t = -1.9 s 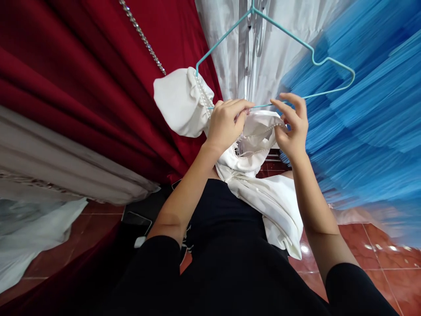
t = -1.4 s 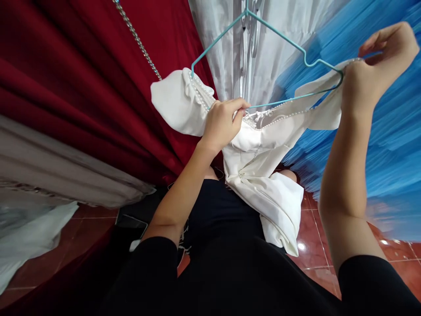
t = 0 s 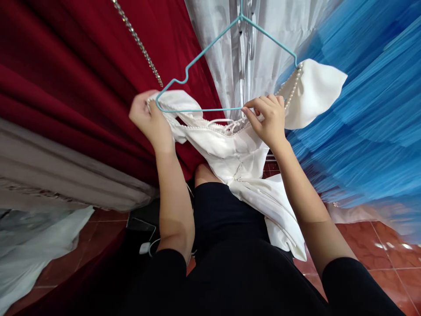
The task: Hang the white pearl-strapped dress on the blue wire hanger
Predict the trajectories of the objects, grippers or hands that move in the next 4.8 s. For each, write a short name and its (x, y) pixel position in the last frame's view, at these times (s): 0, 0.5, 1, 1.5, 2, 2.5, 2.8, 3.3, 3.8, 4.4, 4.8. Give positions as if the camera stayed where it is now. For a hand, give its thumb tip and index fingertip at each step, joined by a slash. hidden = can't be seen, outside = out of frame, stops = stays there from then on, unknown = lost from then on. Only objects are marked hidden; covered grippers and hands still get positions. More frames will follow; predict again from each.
white pearl-strapped dress: (238, 162) (250, 165) (252, 167) (253, 168) (248, 172) (242, 171) (237, 169) (243, 172) (245, 163) (248, 162) (241, 167)
left hand: (153, 104)/(156, 95) (230, 114)/(236, 102) (230, 115)/(238, 103) (229, 116)/(240, 102) (233, 119)/(244, 104) (176, 118)/(165, 121) (162, 65)/(144, 71) (241, 106)/(243, 105) (231, 112)/(242, 114) (234, 113)/(245, 116) (235, 111)/(245, 113)
right hand: (242, 107)/(245, 111) (244, 109)/(238, 109) (303, 82)/(294, 62) (318, 94)/(311, 94) (258, 117)/(250, 106) (261, 110)/(254, 105) (263, 113)/(255, 107) (259, 118)/(255, 108) (335, 94)/(352, 83) (316, 62)/(323, 50) (248, 96)/(246, 93)

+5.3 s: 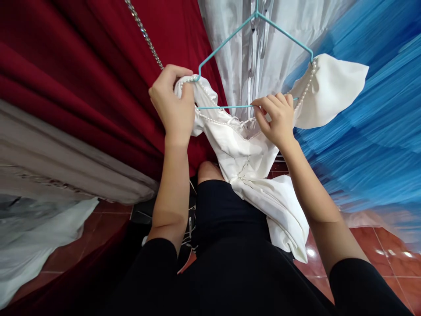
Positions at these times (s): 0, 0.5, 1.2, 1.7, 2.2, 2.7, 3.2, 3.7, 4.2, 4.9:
white pearl-strapped dress: (245, 162) (245, 165) (255, 166) (258, 165) (256, 172) (250, 171) (243, 166) (251, 170) (258, 159) (246, 163)
blue wire hanger: (255, 65) (247, 63) (256, 64) (242, 62) (259, 63) (258, 63) (258, 63) (258, 63) (251, 63) (252, 64)
left hand: (184, 82)/(189, 74) (185, 110)/(185, 109) (240, 115)/(247, 108) (224, 110)/(232, 104) (236, 114)/(245, 104) (199, 132)/(198, 122) (179, 66)/(174, 49) (241, 110)/(255, 110) (236, 109)/(249, 110) (237, 108)/(247, 107)
right hand: (257, 105)/(251, 107) (250, 106)/(246, 108) (303, 80)/(325, 44) (339, 68)/(337, 68) (284, 113)/(278, 102) (270, 106)/(268, 106) (269, 108)/(268, 109) (279, 118)/(271, 107) (362, 60)/(387, 51) (257, 106)/(257, 108)

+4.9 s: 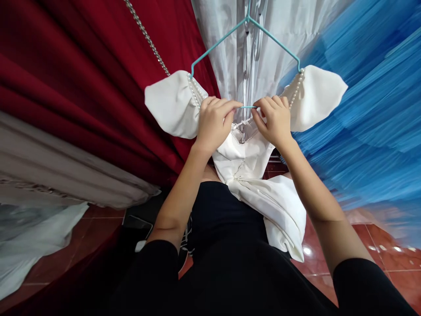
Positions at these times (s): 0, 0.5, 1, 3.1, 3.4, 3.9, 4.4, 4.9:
left hand: (232, 110)/(243, 109) (166, 85)/(180, 72) (210, 120)/(215, 114) (150, 74)/(142, 81) (176, 53)/(168, 43) (245, 113)/(255, 111) (237, 111)/(249, 114) (238, 109)/(249, 110)
right hand: (252, 108)/(252, 111) (254, 103)/(254, 108) (246, 106)/(242, 105) (273, 105)/(267, 108) (272, 105)/(265, 110) (270, 112)/(264, 110) (352, 87)/(369, 76) (269, 82)/(270, 71)

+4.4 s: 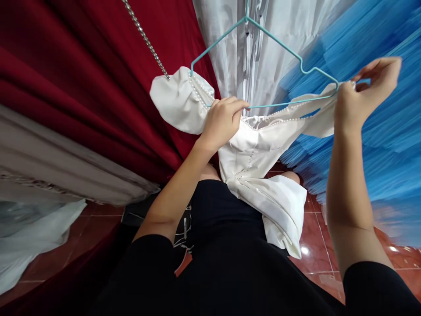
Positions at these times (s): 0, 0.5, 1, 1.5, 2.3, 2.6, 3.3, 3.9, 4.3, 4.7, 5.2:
white pearl-strapped dress: (247, 160) (241, 165) (242, 162) (240, 160) (246, 167) (246, 166) (252, 164) (251, 170) (243, 166) stops
left hand: (237, 110)/(249, 113) (239, 108)/(249, 109) (211, 96)/(216, 78) (146, 80)/(159, 90) (236, 112)/(245, 103) (235, 113)/(245, 107) (227, 112)/(238, 109) (233, 126)/(244, 119) (169, 103)/(162, 97) (171, 70)/(174, 57) (225, 95)/(228, 74)
right hand: (349, 88)/(365, 78) (269, 82)/(270, 71) (254, 103)/(253, 110) (251, 104)/(250, 110) (250, 109)/(243, 103) (284, 93)/(301, 62) (329, 99)/(328, 92) (269, 110)/(261, 105) stops

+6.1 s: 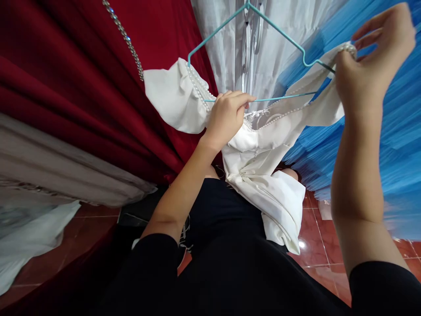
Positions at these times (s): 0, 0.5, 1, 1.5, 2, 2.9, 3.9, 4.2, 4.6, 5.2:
white pearl-strapped dress: (251, 158) (244, 160) (248, 158) (243, 161) (240, 164) (238, 157) (250, 164) (252, 162) (250, 169) (242, 165)
blue wire hanger: (247, 56) (244, 57) (247, 59) (244, 59) (246, 58) (247, 59) (244, 62) (240, 59) (256, 57) (254, 59)
left hand: (241, 106)/(257, 105) (236, 105)/(250, 105) (241, 104)/(255, 106) (236, 106)/(251, 106) (238, 105)/(252, 105) (145, 76)/(155, 71) (233, 108)/(241, 102) (228, 107)/(237, 102) (236, 109)/(248, 100) unknown
right hand: (351, 58)/(361, 39) (328, 86)/(330, 75) (336, 68)/(335, 59) (324, 100)/(331, 81) (270, 90)/(272, 73) (253, 99)/(251, 100) (310, 70)/(304, 56) (348, 71)/(336, 73) (281, 106)/(273, 96) (278, 105)/(265, 96)

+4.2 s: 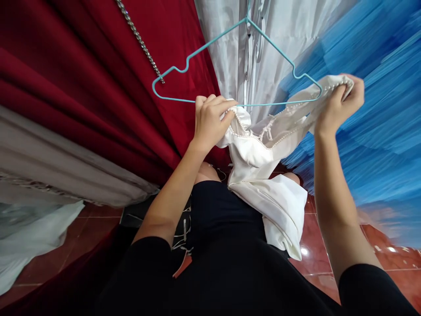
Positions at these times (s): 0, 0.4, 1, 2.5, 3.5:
white pearl-strapped dress: (253, 165) (251, 171) (243, 168) (252, 160) (242, 165)
blue wire hanger: (242, 67) (257, 65) (255, 67) (249, 66) (247, 67)
left hand: (231, 111)/(239, 106) (238, 113)/(249, 105) unknown
right hand: (345, 78)/(334, 80) (281, 111)/(274, 101) (279, 109)/(266, 101) (348, 65)/(345, 56) (266, 99)/(261, 91)

